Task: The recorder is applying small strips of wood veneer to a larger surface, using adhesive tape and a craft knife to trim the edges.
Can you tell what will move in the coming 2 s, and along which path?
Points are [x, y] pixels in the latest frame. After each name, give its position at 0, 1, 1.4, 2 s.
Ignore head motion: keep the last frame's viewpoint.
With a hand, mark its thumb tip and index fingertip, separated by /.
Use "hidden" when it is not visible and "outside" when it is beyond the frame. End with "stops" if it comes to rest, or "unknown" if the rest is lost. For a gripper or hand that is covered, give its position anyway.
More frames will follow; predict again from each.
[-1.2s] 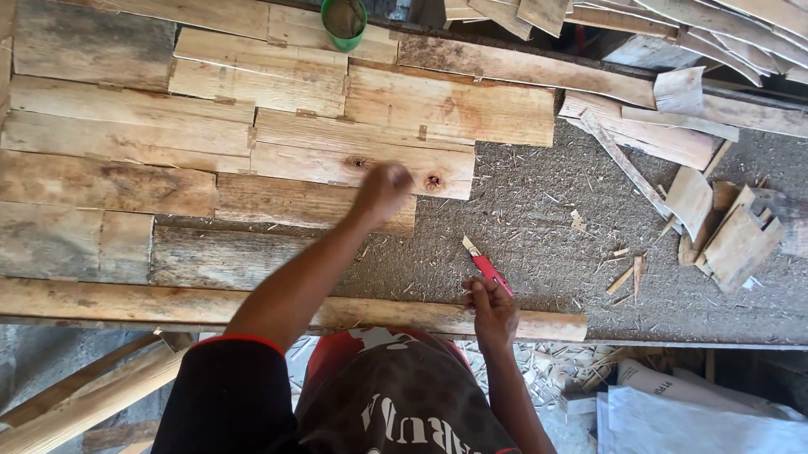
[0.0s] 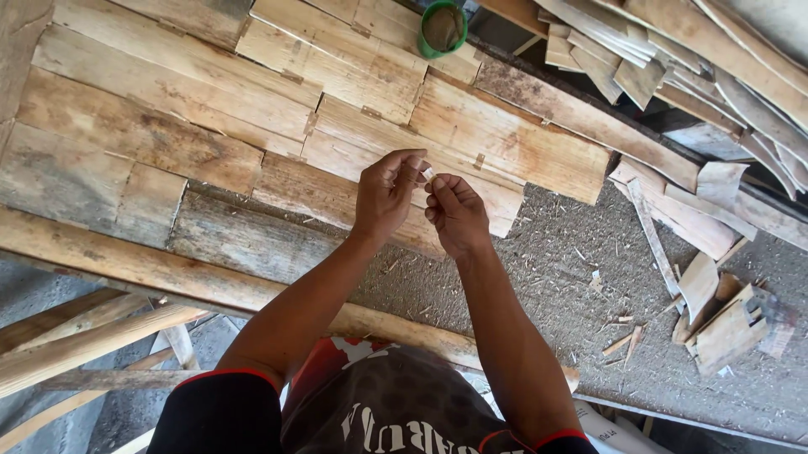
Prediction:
small piece of brown tape: [428, 175] [442, 40] [443, 28] [455, 30]
left hand: [422, 164]/[427, 155] [412, 41]/[414, 32] [445, 18]/[422, 24] [433, 16]/[418, 24]
right hand: [440, 181]/[436, 182] [452, 42]/[462, 42] [452, 24]/[464, 23] [468, 33]/[487, 26]

